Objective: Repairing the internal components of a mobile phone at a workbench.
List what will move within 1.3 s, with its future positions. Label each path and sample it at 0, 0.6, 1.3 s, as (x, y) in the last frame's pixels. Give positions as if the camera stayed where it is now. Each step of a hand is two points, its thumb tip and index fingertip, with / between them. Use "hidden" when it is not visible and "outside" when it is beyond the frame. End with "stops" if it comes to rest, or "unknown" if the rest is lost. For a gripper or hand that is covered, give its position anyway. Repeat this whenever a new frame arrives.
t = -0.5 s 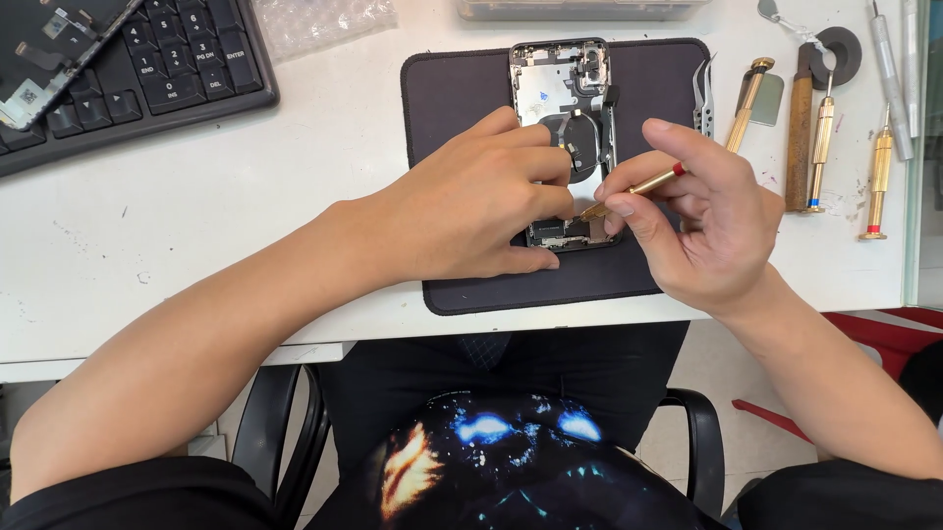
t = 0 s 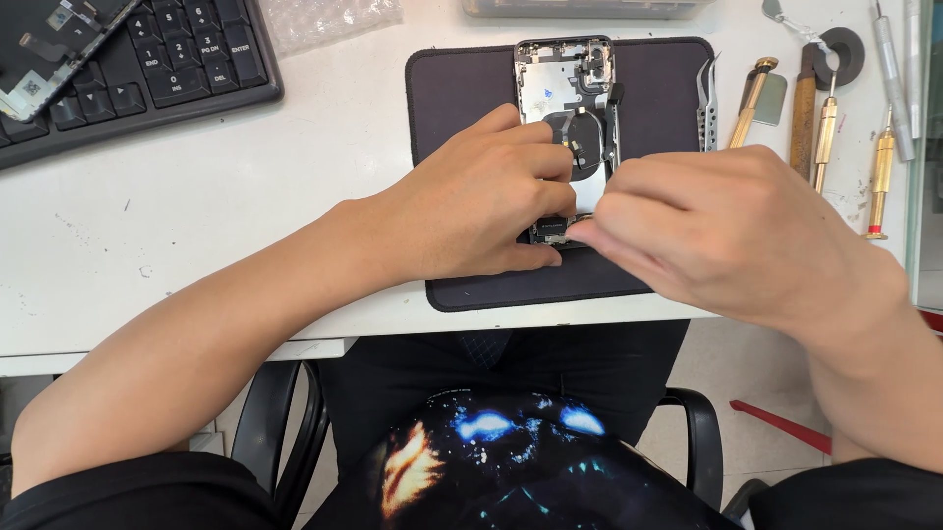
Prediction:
left hand: (554, 268)/(560, 221) (555, 272)/(557, 222) (565, 262)/(578, 213)
right hand: (586, 235)/(636, 222) (608, 252)/(575, 199) (674, 179)/(739, 39)

